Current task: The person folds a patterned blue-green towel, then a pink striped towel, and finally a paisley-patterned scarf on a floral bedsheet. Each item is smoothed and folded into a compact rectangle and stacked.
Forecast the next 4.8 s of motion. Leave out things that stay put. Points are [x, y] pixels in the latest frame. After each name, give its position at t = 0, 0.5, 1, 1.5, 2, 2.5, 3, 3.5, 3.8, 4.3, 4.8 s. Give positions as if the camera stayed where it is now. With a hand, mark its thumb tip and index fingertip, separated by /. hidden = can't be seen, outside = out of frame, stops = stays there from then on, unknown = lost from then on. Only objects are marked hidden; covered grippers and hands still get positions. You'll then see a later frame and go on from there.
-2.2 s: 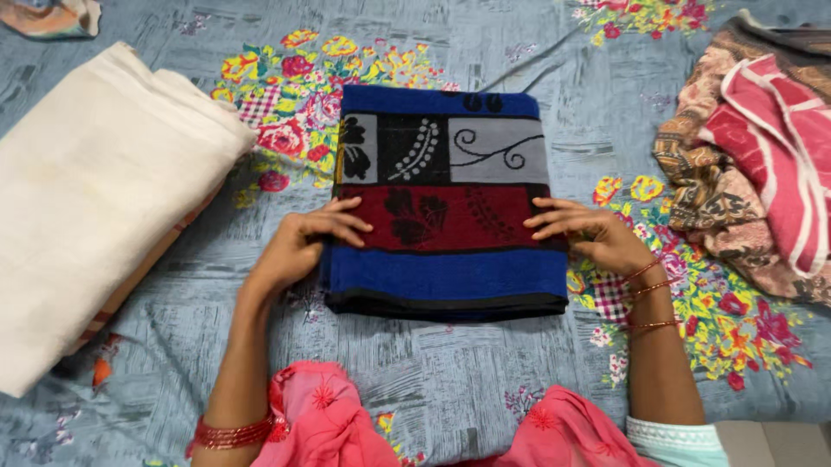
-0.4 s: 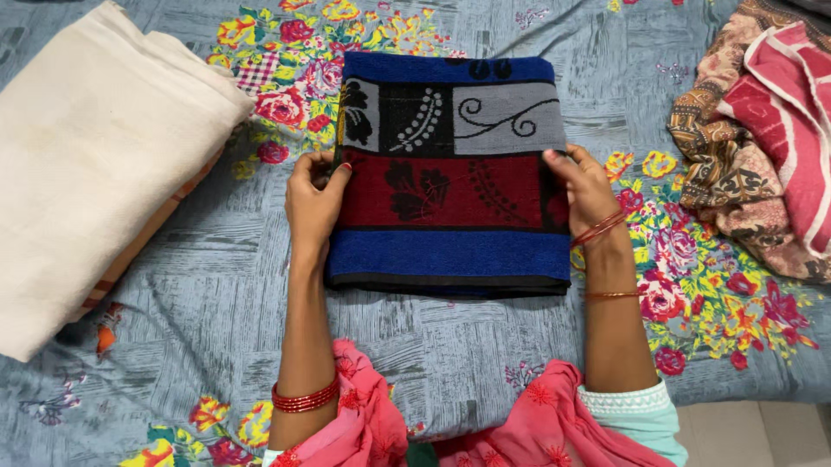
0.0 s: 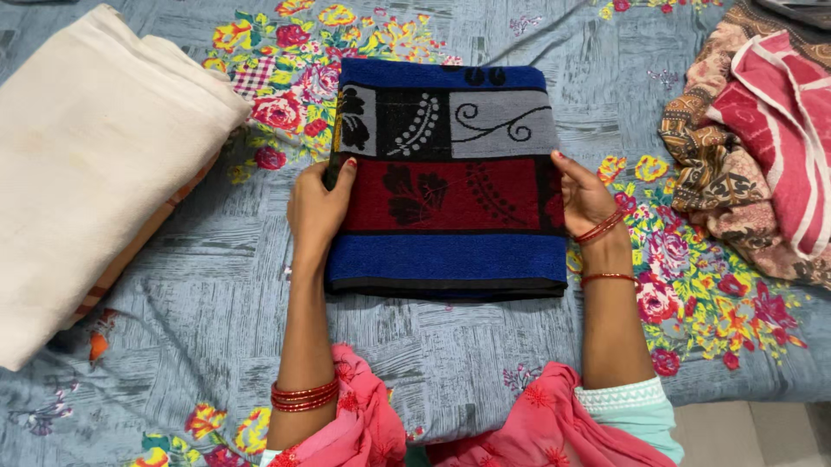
blue, grey and maroon patterned towel: [447, 176] [450, 176] [463, 173] [485, 76] [461, 172] [454, 164] [457, 169] [455, 171] [464, 172] stops
left hand: [350, 163]/[335, 168] [352, 164]/[347, 159] [335, 181]/[315, 151] [352, 58]/[315, 26] [345, 222]/[319, 185] [360, 155]/[331, 153] [362, 160]/[324, 155] [365, 166]/[320, 146] [363, 168]/[317, 129] [368, 165]/[324, 129] [450, 210]/[428, 138]
right hand: [556, 158]/[548, 157] [553, 163]/[539, 156] [600, 169]/[589, 138] [610, 55]/[620, 31] [570, 221]/[569, 201] [565, 148]/[557, 177] [563, 164]/[571, 189] [575, 161]/[553, 176] [570, 167]/[567, 160] [567, 158]/[583, 156] [478, 187]/[523, 123]

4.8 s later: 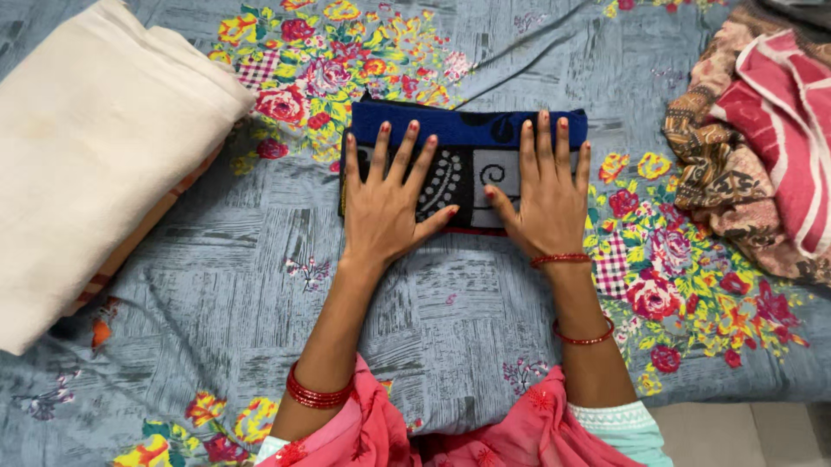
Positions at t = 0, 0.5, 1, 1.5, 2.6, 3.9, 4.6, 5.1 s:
blue, grey and maroon patterned towel: [467, 169] [467, 169] [467, 169] [468, 170] [470, 156] [461, 129] [57, 116] [102, 116]
left hand: [456, 207]/[434, 135] [436, 187]/[413, 133] [411, 177]/[381, 122] [375, 165]/[339, 130] [342, 149]/[335, 150] [360, 178]/[305, 136] outside outside
right hand: [484, 185]/[530, 121] [511, 168]/[541, 122] [519, 167]/[569, 120] [534, 164]/[593, 129] [621, 160]/[586, 166] [558, 171]/[547, 132] [134, 78]/[102, 37] [106, 80]/[107, 63]

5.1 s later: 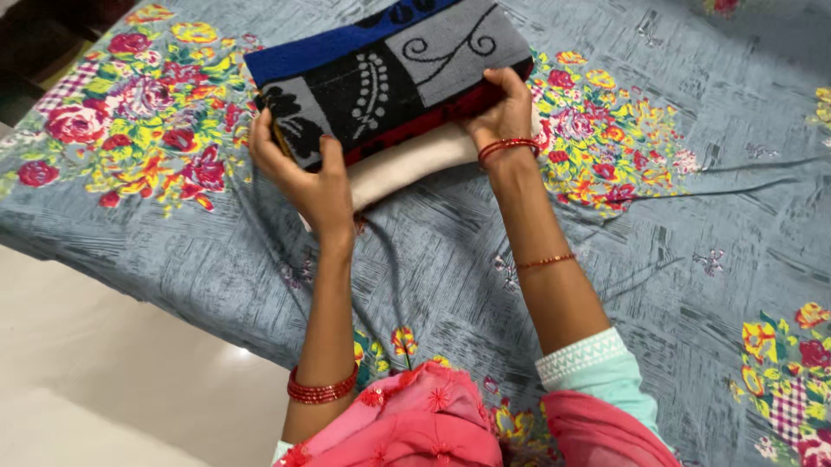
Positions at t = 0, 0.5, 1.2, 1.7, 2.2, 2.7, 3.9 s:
blue, grey and maroon patterned towel: [387, 78] [409, 68] stops
left hand: [324, 139]/[264, 109] [495, 170]/[446, 119] outside outside outside [775, 263]/[802, 273] [690, 219]/[685, 222]
right hand: [491, 68]/[483, 54] [557, 143]/[587, 110] outside outside outside [811, 301]/outside [713, 244]/[724, 230]

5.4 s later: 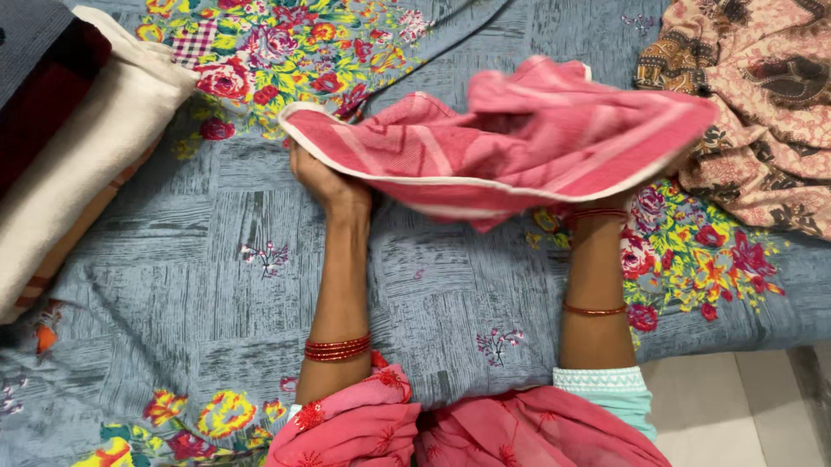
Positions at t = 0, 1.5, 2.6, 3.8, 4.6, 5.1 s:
pink striped towel: [500, 143] [458, 105] [409, 127] [400, 118] [388, 119] [398, 125]
left hand: [297, 126]/[306, 113] [265, 109]/[239, 105] [468, 158]/[453, 121] [455, 138]/[441, 127] [454, 147]/[450, 136] [467, 177]/[481, 155]
right hand: [650, 107]/[651, 97] [648, 96]/[659, 83] [474, 139]/[490, 128] [634, 100]/[627, 102] [608, 95]/[613, 93] [472, 191]/[470, 146]

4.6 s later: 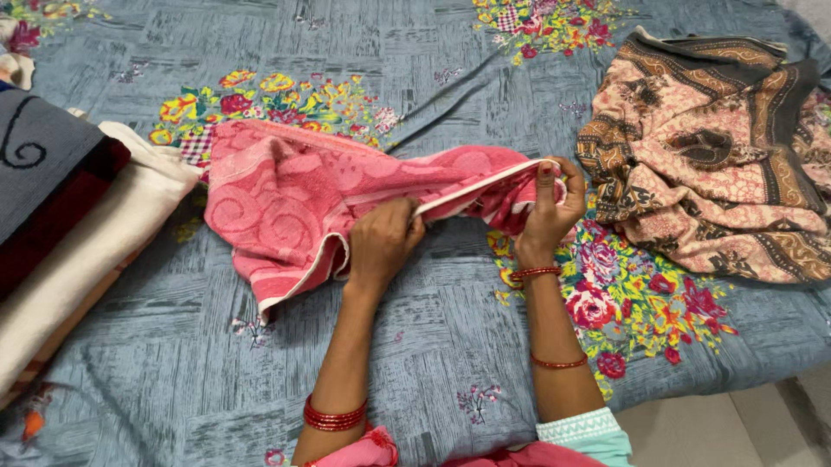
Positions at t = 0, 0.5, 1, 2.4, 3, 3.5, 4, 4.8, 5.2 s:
pink striped towel: [357, 195] [365, 200] [357, 192] [388, 171] [402, 177] [401, 141] [388, 153] [398, 159] [397, 159]
left hand: [418, 214]/[413, 205] [430, 239]/[440, 220] [412, 215]/[414, 195] [380, 217]/[377, 191] [355, 214]/[333, 189] [323, 201]/[322, 162] [264, 211]/[250, 180] [422, 215]/[421, 198] [437, 228]/[440, 205]
right hand: [542, 165]/[546, 163] [437, 251]/[432, 212] [528, 170]/[532, 164] [511, 177]/[517, 159] [473, 204]/[489, 173] [484, 183]/[506, 140] [522, 184]/[519, 156] [434, 255]/[430, 226] [462, 237]/[458, 196]

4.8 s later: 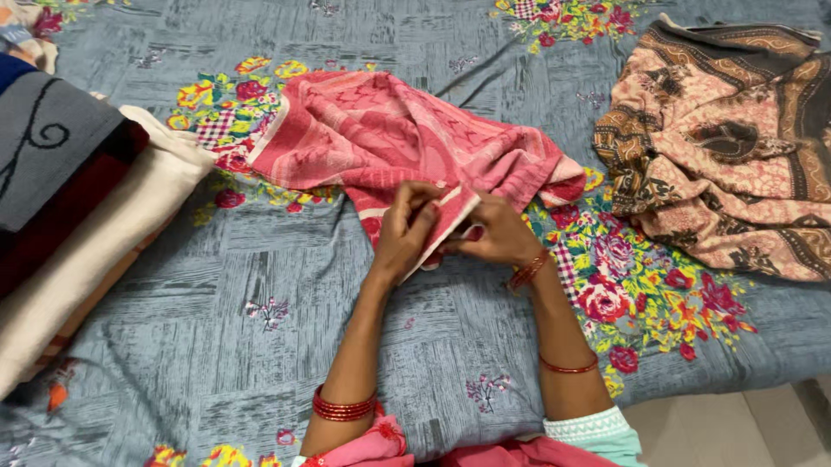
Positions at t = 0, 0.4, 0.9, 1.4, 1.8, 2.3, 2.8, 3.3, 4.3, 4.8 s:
pink striped towel: [413, 149] [413, 148] [412, 148] [413, 147] [412, 148] [413, 145] [414, 148] [416, 151] [440, 181] [470, 160]
left hand: [436, 205]/[436, 188] [451, 218]/[454, 195] [437, 212]/[445, 192] [430, 207]/[440, 198] [430, 199]/[437, 189] [444, 219]/[434, 193] [468, 239]/[451, 208] [420, 214]/[417, 201] [402, 199]/[363, 162] [486, 136]/[504, 94]
right hand: [447, 246]/[444, 216] [477, 227]/[473, 186] [457, 222]/[460, 180] [466, 213]/[455, 185] [457, 229]/[447, 212] [464, 196]/[461, 182] [506, 165]/[513, 151] [549, 156]/[554, 151] [532, 176]/[523, 172] [494, 189]/[489, 175]

